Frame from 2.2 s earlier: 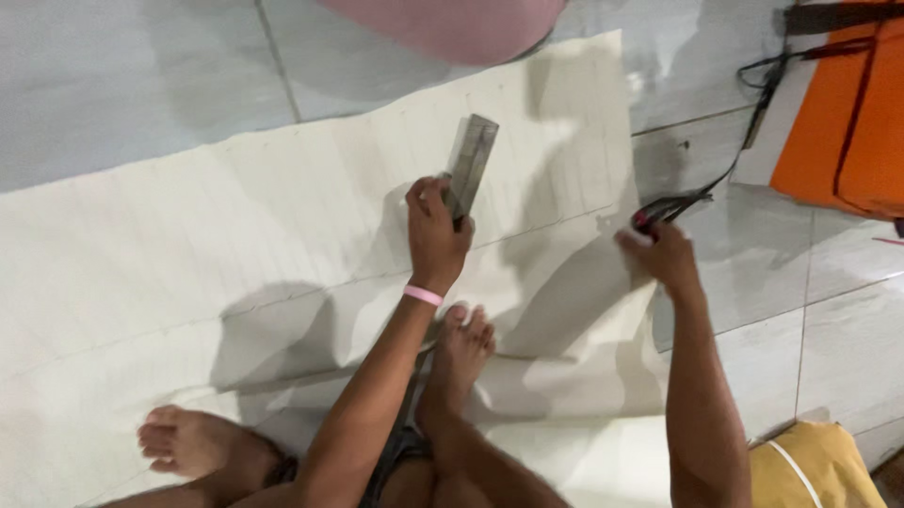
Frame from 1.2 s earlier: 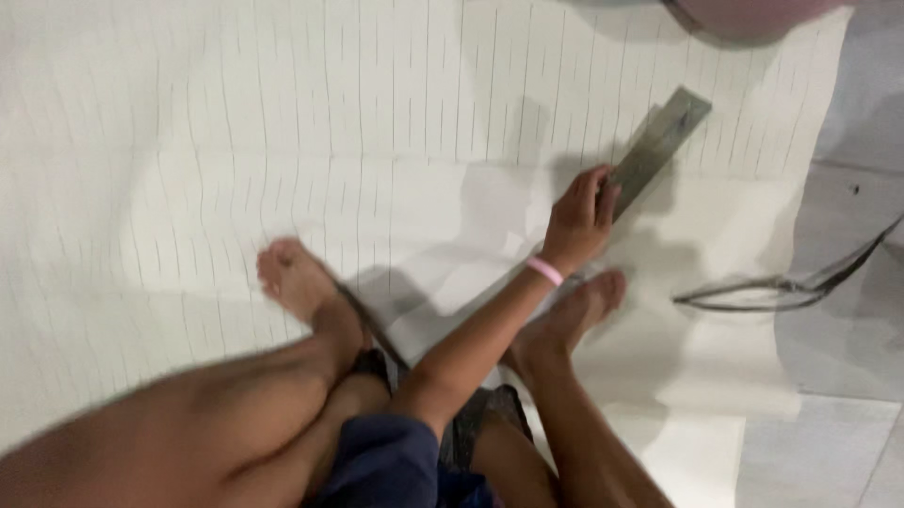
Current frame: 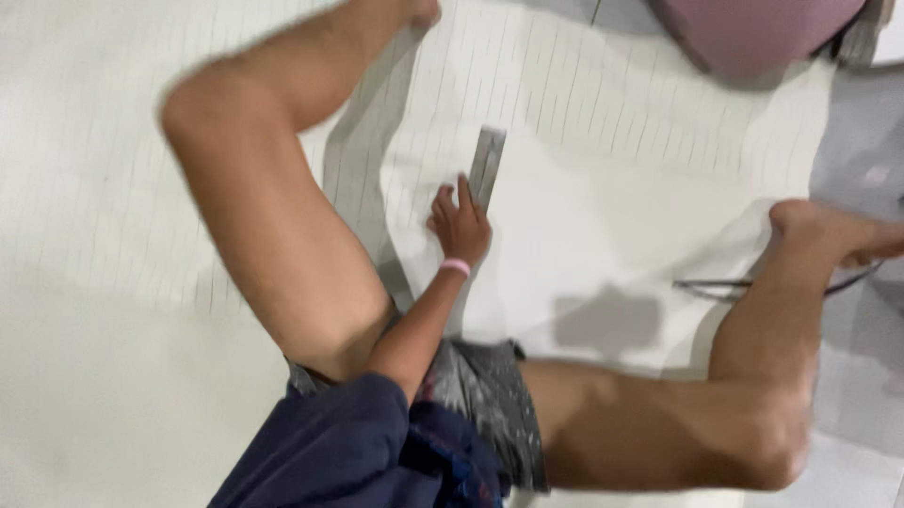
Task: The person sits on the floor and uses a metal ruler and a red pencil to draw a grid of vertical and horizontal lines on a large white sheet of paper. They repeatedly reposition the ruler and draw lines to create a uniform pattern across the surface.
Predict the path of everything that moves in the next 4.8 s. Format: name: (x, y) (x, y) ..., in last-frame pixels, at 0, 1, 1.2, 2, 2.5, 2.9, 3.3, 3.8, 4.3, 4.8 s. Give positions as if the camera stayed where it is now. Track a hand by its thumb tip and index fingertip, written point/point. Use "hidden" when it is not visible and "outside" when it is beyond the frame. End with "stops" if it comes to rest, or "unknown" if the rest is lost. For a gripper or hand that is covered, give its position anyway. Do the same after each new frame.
metal ruler: (483, 178) (519, 162) (514, 159) (511, 141) (509, 139) stops
left hand: (478, 208)/(462, 179) (448, 53)/(499, 63) (504, 129)/(491, 91) (494, 180)/(509, 105) (490, 179)/(503, 98) stops
right hand: (778, 225)/(859, 210) (516, 221)/(534, 173) (515, 220)/(527, 175) (507, 208)/(522, 164) (509, 202)/(519, 162) stops

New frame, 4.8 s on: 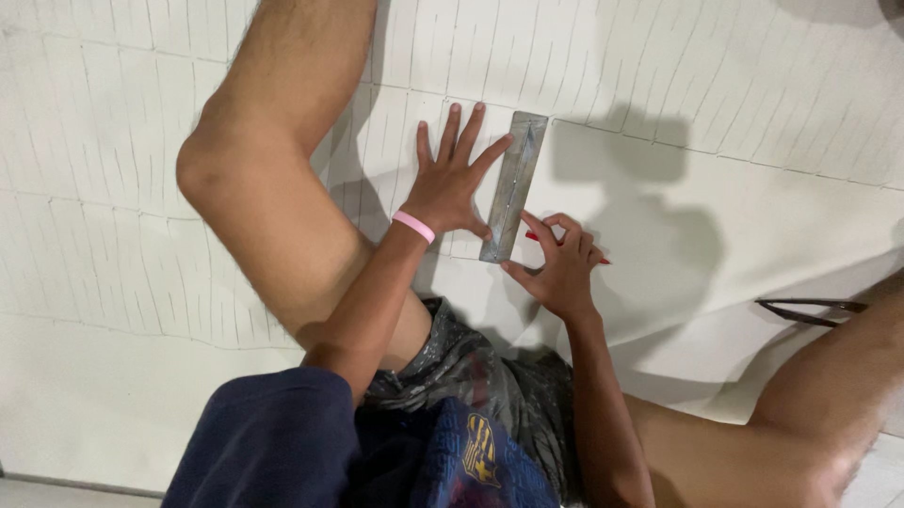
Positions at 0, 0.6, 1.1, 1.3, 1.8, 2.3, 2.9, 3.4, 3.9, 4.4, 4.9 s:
metal ruler: (514, 188) (511, 192) (501, 195) (501, 195) (500, 191) (504, 192) (513, 196) (554, 205) (554, 198) stops
red pencil: (568, 248) (568, 227) (577, 159) (564, 155) (512, 294) (536, 277) (539, 281) (600, 268) (600, 263) (600, 263) (625, 225)
left hand: (484, 249)/(508, 140) (479, 242)/(505, 154) (471, 248)/(512, 155) (471, 247)/(514, 154) (470, 245)/(513, 154) (474, 244)/(512, 146) (487, 250)/(516, 146) (519, 251)/(546, 154) (524, 249)/(548, 158) unknown
right hand: (505, 270)/(525, 221) (531, 242)/(557, 206) (584, 161)/(572, 146) (568, 161)/(561, 142) (513, 307)/(503, 286) (539, 276)/(529, 259) (534, 280)/(525, 267) (543, 286)/(568, 233) (541, 280)/(560, 232) (542, 280)/(560, 232) (590, 234)/(615, 211)

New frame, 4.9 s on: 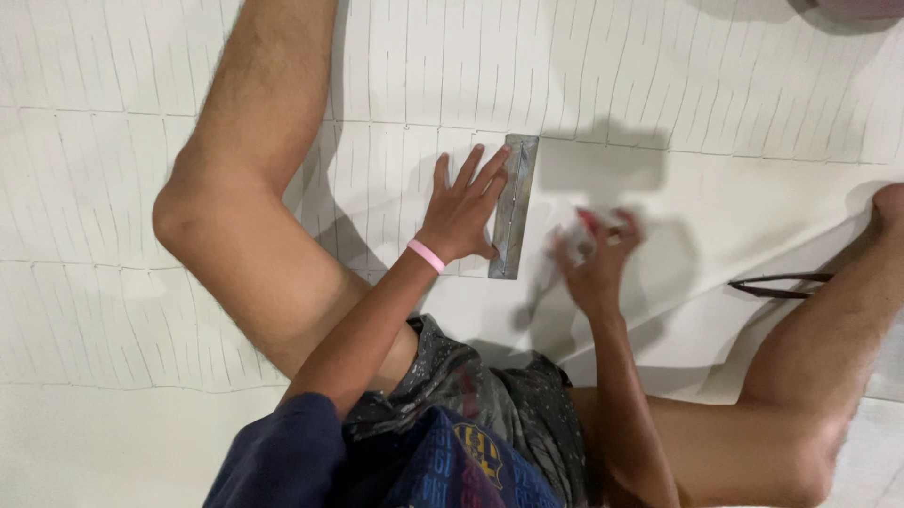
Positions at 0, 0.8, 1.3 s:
red pencil: (592, 226) (539, 218) (507, 307)
right hand: (559, 238)/(581, 213) (544, 228)/(532, 201) (511, 315)/(501, 300)

